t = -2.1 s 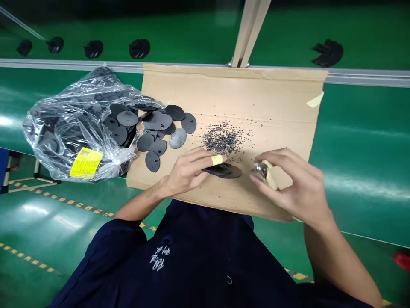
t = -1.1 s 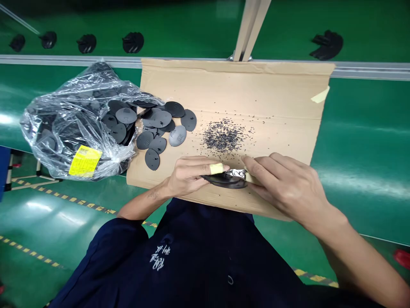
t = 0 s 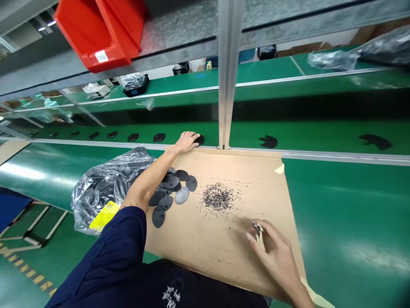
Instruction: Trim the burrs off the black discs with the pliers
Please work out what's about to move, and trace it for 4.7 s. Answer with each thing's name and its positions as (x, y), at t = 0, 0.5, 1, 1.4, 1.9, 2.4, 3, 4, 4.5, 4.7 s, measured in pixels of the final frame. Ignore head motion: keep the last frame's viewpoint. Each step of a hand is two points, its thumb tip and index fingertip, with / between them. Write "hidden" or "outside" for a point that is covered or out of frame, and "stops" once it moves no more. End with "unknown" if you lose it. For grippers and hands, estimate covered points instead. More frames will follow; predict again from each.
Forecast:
pliers with taped handles: (258, 233) (267, 249) (282, 249) (254, 230) (245, 213) (234, 213) (234, 217) (233, 235) (233, 231) (240, 225)
black disc assembly: (199, 139) (190, 143) stops
black pronged plastic piece: (269, 142) (268, 146) (261, 208) (240, 223) (234, 216) (225, 218) (223, 218) (218, 231) (219, 228) (207, 226)
black oval disc: (191, 183) (190, 184) (190, 184) (189, 184) (195, 191) (207, 209) (206, 210) (199, 218) (201, 216) (194, 216)
left hand: (198, 139)/(199, 135) (267, 146)/(269, 150) (254, 199)/(250, 200) (191, 182)/(194, 183) (193, 191)/(199, 188) (202, 209)/(211, 209) (213, 215)/(212, 210) (215, 228)/(221, 218) (215, 228)/(222, 217) (213, 229)/(214, 216)
right hand: (249, 232)/(251, 224) (258, 248)/(256, 238) (272, 240)/(271, 222) (235, 223)/(238, 220) (227, 210)/(231, 213) (217, 215)/(219, 212) (214, 215)/(219, 212) (222, 227)/(217, 224) (217, 226)/(219, 222) (228, 222)/(227, 217)

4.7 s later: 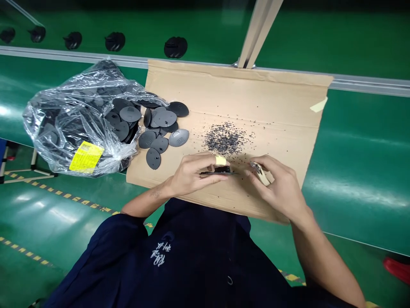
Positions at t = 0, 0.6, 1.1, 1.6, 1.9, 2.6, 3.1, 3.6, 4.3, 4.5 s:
pliers with taped handles: (260, 173) (248, 175) (245, 177) (261, 164) (254, 174) (251, 174) (247, 178) (258, 163) (327, 224) (316, 206)
black pronged plastic piece: (218, 172) (221, 174) (223, 178) (223, 160) (225, 164) (230, 176) (228, 182) (228, 159) (195, 50) (195, 50)
black oval disc: (214, 172) (217, 174) (218, 177) (221, 161) (223, 164) (227, 176) (225, 181) (226, 159) hidden hidden
left hand: (229, 179)/(232, 164) (232, 184)/(234, 169) (231, 187)/(233, 172) (229, 164)/(231, 155) (226, 165)/(228, 157) (226, 175)/(240, 166) (227, 180)/(238, 171) (222, 159)/(226, 158) (256, 80)/(251, 83) (339, 101)/(324, 106)
right hand: (245, 169)/(244, 164) (248, 171)/(244, 166) (254, 169)/(251, 176) (254, 163)/(255, 159) (243, 166)/(239, 165) (256, 164)/(249, 162) (253, 164)/(251, 169) (265, 162)/(260, 161) (311, 207)/(304, 208) (307, 195)/(303, 197)

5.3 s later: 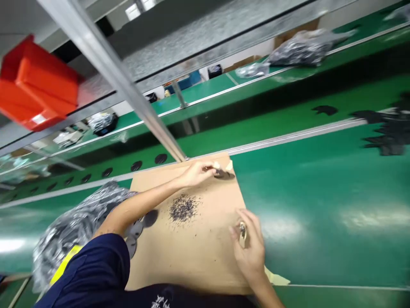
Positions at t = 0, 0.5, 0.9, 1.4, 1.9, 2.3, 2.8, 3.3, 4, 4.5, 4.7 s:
pliers with taped handles: (242, 234) (203, 220) (189, 216) (181, 216) (182, 215) (185, 221) (184, 227) (186, 223) (182, 226) (182, 230) (184, 232)
black pronged plastic piece: (224, 175) (198, 222) (188, 222) (181, 224) (183, 224) (181, 222) (177, 230) (180, 225) (172, 233) (170, 236) (170, 239)
black oval disc: (155, 210) (157, 207) (160, 217) (178, 224) (180, 223) (181, 225) (178, 234) (181, 228) (177, 236) (177, 239) (177, 242)
left hand: (217, 167)/(220, 169) (152, 214)/(153, 206) (145, 210)/(148, 208) (163, 219)/(168, 207) (166, 219)/(172, 207) (163, 220)/(169, 211) (163, 232)/(165, 217) (161, 226)/(166, 211) (164, 235)/(166, 223) (163, 240)/(163, 228) (164, 245)/(165, 230)
right hand: (232, 223)/(233, 209) (186, 220)/(194, 218) (175, 218)/(183, 217) (167, 219)/(175, 216) (166, 218)/(175, 216) (166, 220)/(177, 218) (167, 226)/(175, 224) (171, 223)/(180, 222) (179, 221)/(184, 220) (181, 221)/(187, 223) (189, 222)/(190, 228)

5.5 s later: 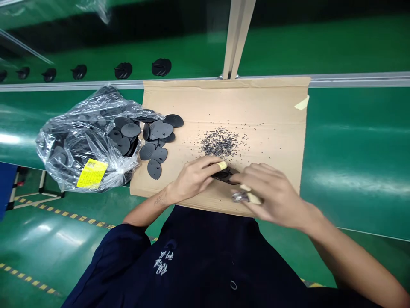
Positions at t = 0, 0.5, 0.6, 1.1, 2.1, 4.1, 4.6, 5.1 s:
pliers with taped handles: (247, 197) (242, 175) (242, 176) (239, 178) (251, 171) hidden hidden (242, 179)
black pronged plastic piece: (224, 175) (225, 180) (225, 180) (225, 182) (217, 173) (185, 56) stops
black oval disc: (220, 175) (220, 179) (219, 180) (219, 182) (212, 173) hidden hidden hidden
black oval disc: hidden hidden hidden hidden hidden (166, 123) (187, 106) (223, 149)
left hand: (213, 169)/(227, 166) (219, 177)/(232, 168) (219, 177)/(231, 168) (217, 178)/(230, 171) (215, 177)/(218, 167) (170, 122)/(172, 125) (183, 104)/(190, 99) (221, 166)/(221, 149)
right hand: (239, 181)/(234, 178) (245, 169)/(242, 169) (246, 170)/(243, 170) (248, 169)/(244, 172) (250, 170)/(246, 169) unknown

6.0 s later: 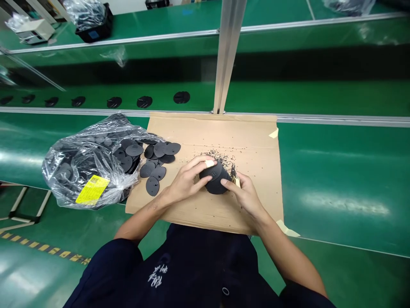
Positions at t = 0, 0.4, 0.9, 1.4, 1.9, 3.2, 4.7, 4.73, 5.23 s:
pliers with taped handles: (235, 177) (236, 178) (235, 181) (239, 195) (238, 194) (226, 183) (238, 178) (237, 178) (229, 183)
black pronged plastic piece: (218, 182) (222, 181) (223, 182) (222, 187) (220, 186) (199, 181) (206, 178) (207, 178) (212, 181)
black oval disc: (211, 173) (217, 175) (219, 177) (214, 187) (215, 186) (198, 183) (204, 179) (204, 180) (209, 183)
left hand: (211, 175)/(219, 161) (212, 176)/(221, 164) (213, 180)/(226, 168) (221, 193)/(227, 179) (221, 189)/(229, 180) (212, 188)/(213, 176) (206, 179)/(213, 172) (207, 180)/(213, 172) (210, 184)/(215, 175)
right hand: (219, 176)/(220, 177) (221, 175)/(221, 175) (218, 175)/(222, 179) (220, 190)/(221, 189) (220, 190)/(222, 188) (223, 185)/(223, 179) (236, 177)/(232, 176) (236, 177)/(232, 175) (230, 179)/(227, 176)

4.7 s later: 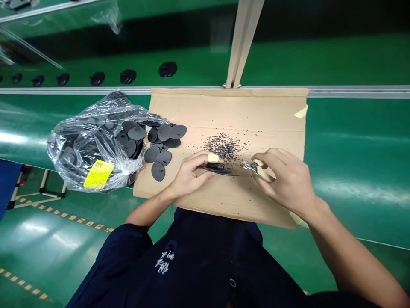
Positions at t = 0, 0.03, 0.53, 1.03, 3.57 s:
pliers with taped handles: (256, 168) (254, 168) (243, 173) (238, 176) (269, 160)
black pronged plastic piece: (218, 169) (219, 170) (226, 174) (223, 179) (201, 65)
black oval disc: (215, 169) (215, 169) (220, 173) (217, 178) hidden
left hand: (217, 169)/(225, 161) (217, 169)/(225, 161) (221, 174)/(227, 164) (219, 176)/(226, 169) (237, 162)/(242, 152)
right hand: (253, 167)/(248, 165) (253, 166)/(247, 164) (245, 168)/(242, 165) (248, 169)/(246, 171) (247, 159)/(254, 167)

